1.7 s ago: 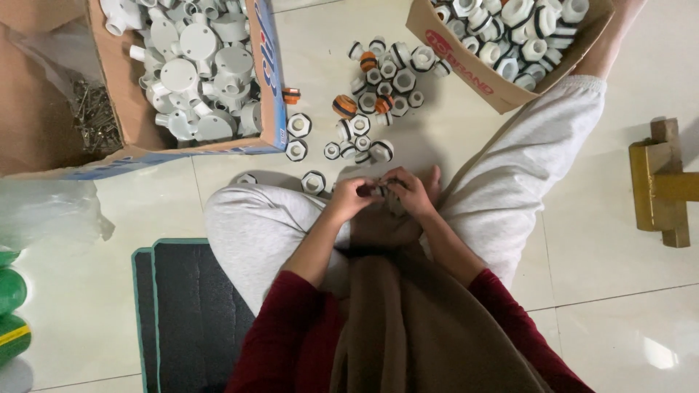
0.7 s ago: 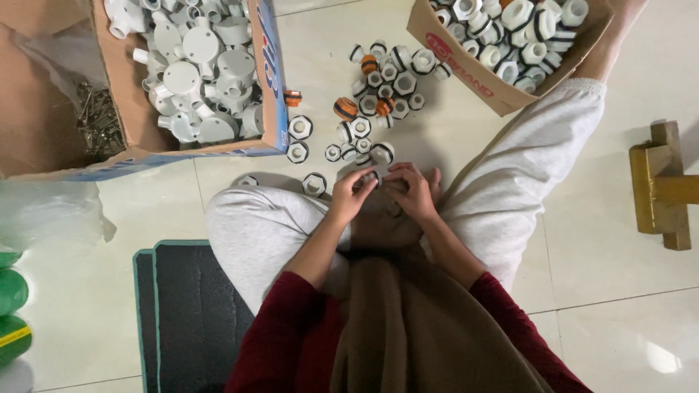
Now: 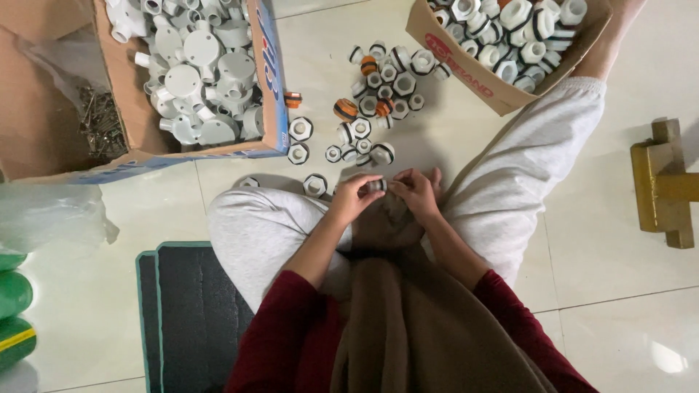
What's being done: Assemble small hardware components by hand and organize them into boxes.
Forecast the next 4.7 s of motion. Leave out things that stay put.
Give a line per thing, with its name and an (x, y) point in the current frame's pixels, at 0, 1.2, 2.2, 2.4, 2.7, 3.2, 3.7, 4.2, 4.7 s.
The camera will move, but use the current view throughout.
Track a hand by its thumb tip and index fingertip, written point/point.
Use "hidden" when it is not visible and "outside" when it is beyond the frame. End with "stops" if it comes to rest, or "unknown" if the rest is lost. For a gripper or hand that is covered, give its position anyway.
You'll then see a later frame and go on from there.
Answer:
beige wiping cloth: (399, 212) (401, 203) (448, 165) (455, 160) (438, 162) (398, 186) (392, 200) (410, 206) (399, 201)
small white fitting with black gasket: (375, 187) (364, 176) (486, 61) (515, 3) hidden hidden hidden hidden hidden
large white fitting with black gasket: (316, 186) (316, 186) (316, 186) (316, 186) (321, 183) (330, 180) (340, 176) (377, 181) (374, 171)
left hand: (385, 191)/(382, 175) (371, 182)/(367, 168) (490, 48)/(476, 59) outside (488, 78)/(490, 55) (326, 195)/(324, 172) (344, 187)/(340, 160) (378, 189)/(378, 166) (374, 179)/(375, 157)
right hand: (393, 184)/(396, 178) (399, 177)/(396, 173) (476, 143)/(465, 142) (472, 148)/(464, 139) (467, 138)/(447, 135) (395, 179)/(393, 168) (388, 181)/(433, 162) (404, 174)/(428, 161) (389, 180)/(381, 175)

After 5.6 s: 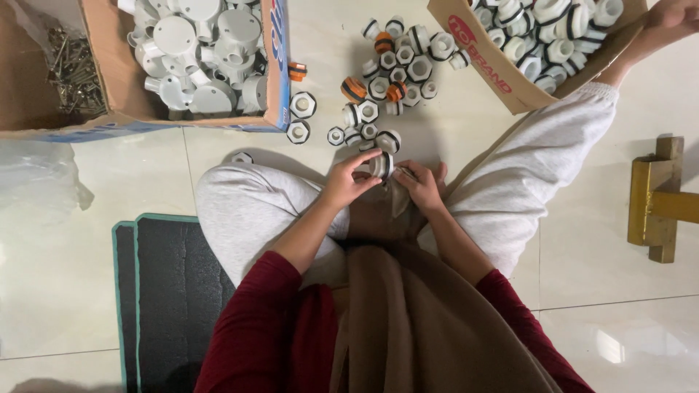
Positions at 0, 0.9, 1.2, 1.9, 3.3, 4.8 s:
left hand: (383, 180)/(381, 151) (372, 185)/(390, 166) (382, 173)/(375, 160) (370, 179)/(370, 143) (382, 180)/(375, 147) (378, 177)/(379, 154)
right hand: (395, 170)/(393, 165) (401, 172)/(396, 166) (391, 187)/(394, 170) (405, 176)/(392, 161) (392, 172)/(398, 163) (405, 164)/(392, 159)

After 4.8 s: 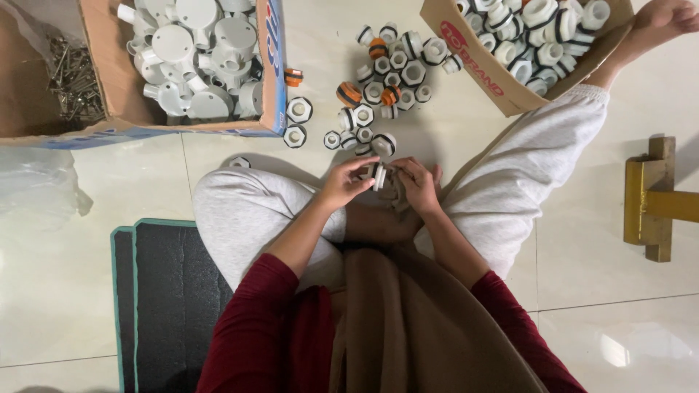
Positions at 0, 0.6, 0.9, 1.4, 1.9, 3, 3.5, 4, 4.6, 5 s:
large white fitting with black gasket: (376, 176) (374, 169) (368, 164) (373, 173) (371, 168) (365, 159) (364, 164) (374, 178) (373, 170) (383, 183)
left hand: (375, 181)/(376, 159) (379, 181)/(375, 156) (371, 172)/(369, 149) (370, 183)/(373, 161) (373, 174)/(370, 149) (372, 171)/(364, 147) (369, 160)/(373, 153) (383, 193)/(380, 160) (376, 186)/(374, 157) (380, 187)/(384, 166)
right hand: (402, 168)/(389, 162) (391, 176)/(380, 176) (409, 163)/(399, 160) (385, 181)/(382, 174) (413, 165)/(403, 157) (389, 179)/(381, 176) (403, 168)/(395, 164) stops

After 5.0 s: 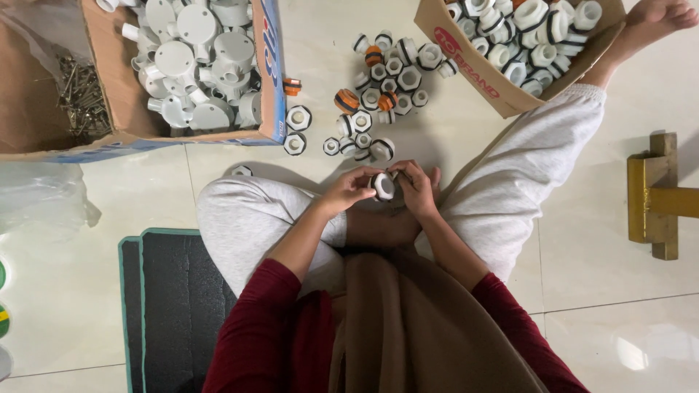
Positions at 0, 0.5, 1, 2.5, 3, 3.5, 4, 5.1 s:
beige wiping cloth: (398, 193) (391, 189) (392, 188) (413, 190) (498, 130) (463, 137) (393, 211) (395, 191)
large white fitting with black gasket: (381, 187) (373, 182) (375, 184) (393, 174) (502, 72) (544, 69) stops
small white fitting with black gasket: hidden hidden hidden hidden hidden hidden (366, 188) (375, 171)
left hand: (378, 191)/(382, 170) (380, 186)/(376, 168) (379, 193)/(377, 169) (393, 177)/(395, 163) (523, 76)/(503, 58) (450, 115)/(452, 100) (375, 204)/(371, 175) (374, 178)/(375, 163)
right hand: (401, 172)/(390, 168) (395, 173)/(386, 169) (397, 171)/(387, 167) (417, 162)/(417, 162) (524, 115)/(526, 101) (481, 124)/(483, 107) (375, 194)/(386, 173) (390, 172)/(386, 163)

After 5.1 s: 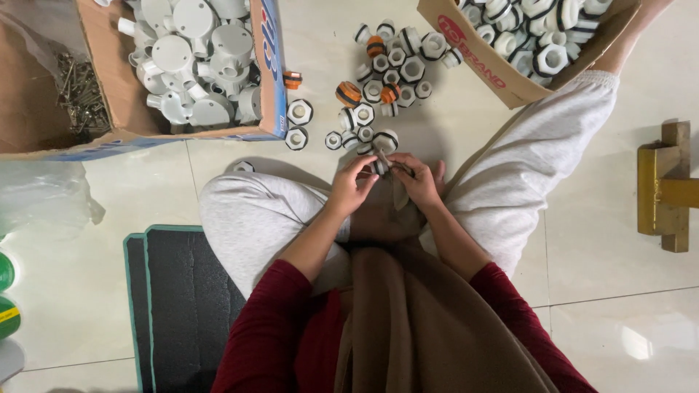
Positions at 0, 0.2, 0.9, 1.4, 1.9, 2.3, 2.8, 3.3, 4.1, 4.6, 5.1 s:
small white fitting with black gasket: (377, 166) (375, 168) (371, 163) (371, 158) (375, 161) (379, 168) (371, 173) (371, 179) (374, 176) (373, 180) (377, 188)
left hand: (375, 173)/(376, 157) (375, 173)/(376, 157) (369, 171)/(372, 155) (369, 168)/(368, 147) (371, 169)/(373, 147) (377, 173)/(381, 153) (374, 174)/(378, 163) (379, 175)/(383, 166) (380, 187)/(379, 161) (382, 176)/(384, 169) (385, 193)/(385, 178)
right hand: (392, 167)/(388, 157) (397, 167)/(384, 165) (389, 171)/(385, 166) (396, 167)/(390, 159) (396, 167)/(389, 159) (393, 169)/(394, 158) (397, 177)/(394, 169) (394, 183)/(395, 178) (398, 167)/(396, 171) (389, 188)/(390, 177) (392, 183)/(393, 178)

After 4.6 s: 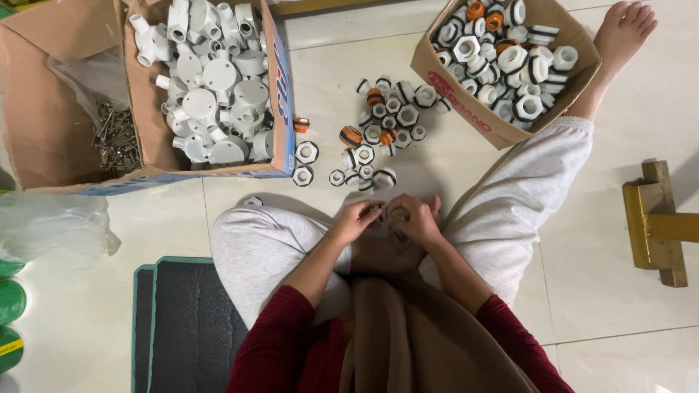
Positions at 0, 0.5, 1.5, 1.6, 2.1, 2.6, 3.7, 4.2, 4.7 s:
beige wiping cloth: (396, 226) (397, 230) (380, 208) (380, 210) (388, 221) (397, 233) (395, 220) (444, 190) (454, 163)
small white fitting with black gasket: (375, 212) (378, 219) (368, 207) (368, 207) (372, 212) (387, 215) (373, 211) (440, 156) (501, 35)
left hand: (382, 208)/(384, 201) (385, 225)/(385, 210) (385, 216)/(375, 201) (378, 219)/(374, 202) (382, 220)/(377, 200) (388, 221)/(391, 205) (382, 216)/(379, 203) (440, 159)/(440, 150) (510, 38)/(480, 31)
right hand: (389, 218)/(390, 208) (392, 215)/(393, 210) (380, 215)/(374, 208) (377, 213)/(373, 208) (387, 203)/(388, 197) (398, 200)/(394, 203) (393, 212)/(391, 208) (467, 152)/(464, 152) (479, 147)/(459, 148)

